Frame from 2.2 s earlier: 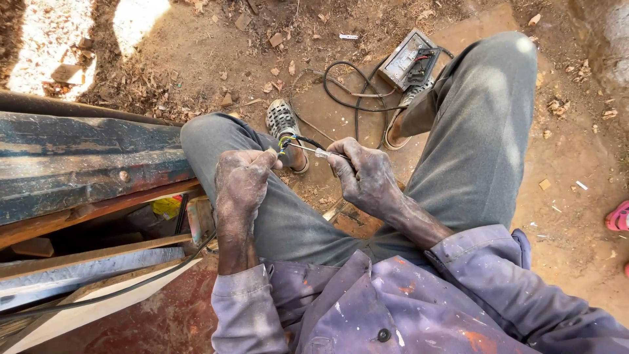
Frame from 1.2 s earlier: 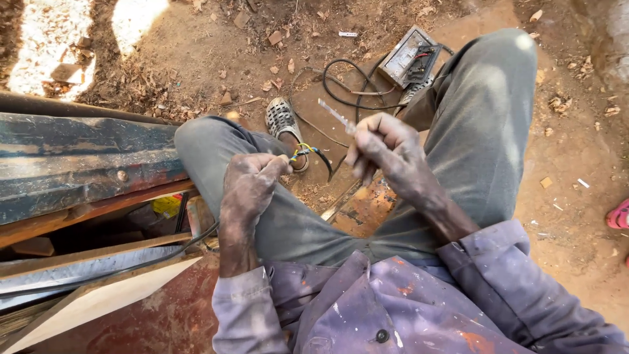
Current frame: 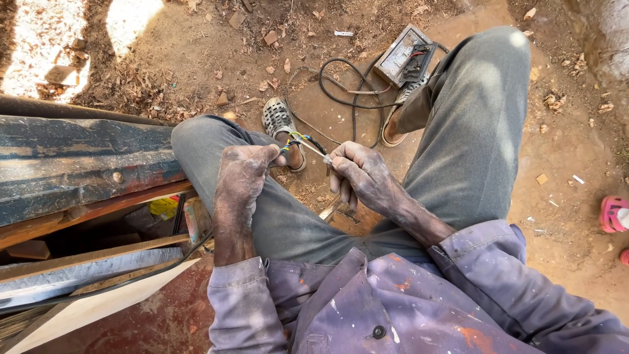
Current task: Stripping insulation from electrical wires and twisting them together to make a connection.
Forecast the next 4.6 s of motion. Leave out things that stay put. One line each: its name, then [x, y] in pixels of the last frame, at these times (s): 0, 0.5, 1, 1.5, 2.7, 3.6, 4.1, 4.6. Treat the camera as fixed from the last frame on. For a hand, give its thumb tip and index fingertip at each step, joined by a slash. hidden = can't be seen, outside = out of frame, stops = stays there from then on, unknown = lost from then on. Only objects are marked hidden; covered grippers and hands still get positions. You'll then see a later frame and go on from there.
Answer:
clear-handled tester screwdriver: [325, 158] [324, 159] [325, 137] [337, 138] [363, 125] [356, 166] [333, 164] [348, 154]
black cable with spliced coloured wires: [292, 141] [291, 140] [294, 142] [296, 143] [313, 166] [313, 172] [314, 172] [319, 176]
left hand: [276, 147]/[287, 156] [275, 148]/[284, 157] [276, 149]/[285, 158] [276, 149]/[285, 158] [301, 179]/[298, 169] [310, 172]/[309, 166] [317, 187]/[317, 180] [315, 182]/[310, 173]
right hand: [333, 160]/[328, 170] [332, 162]/[328, 172] [334, 149]/[334, 160] [321, 158]/[325, 145] [352, 152]/[354, 161] [338, 197]/[357, 197] [334, 162]/[326, 159] [347, 164]/[363, 176]

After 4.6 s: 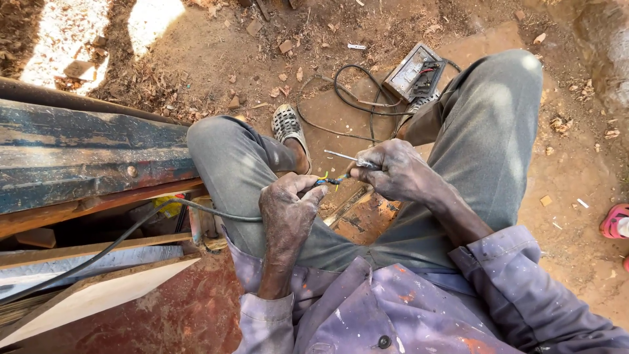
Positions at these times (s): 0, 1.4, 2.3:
clear-handled tester screwdriver: [358, 161] [371, 143] [374, 146]
left hand: [323, 187]/[319, 178] [310, 175]/[309, 170] [334, 202]/[325, 208]
right hand: [356, 171]/[371, 183] [352, 165]/[349, 175] [350, 164]/[349, 170]

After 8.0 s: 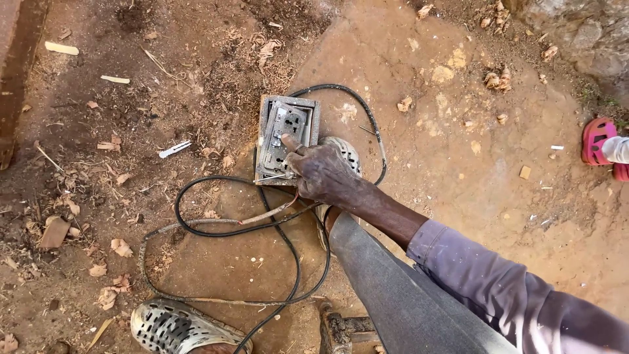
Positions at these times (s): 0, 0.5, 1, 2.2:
clear-handled tester screwdriver: [293, 176] [316, 173] hidden hidden
right hand: [303, 165]/[298, 168] [322, 177]/[309, 173] [587, 247]/outside unknown

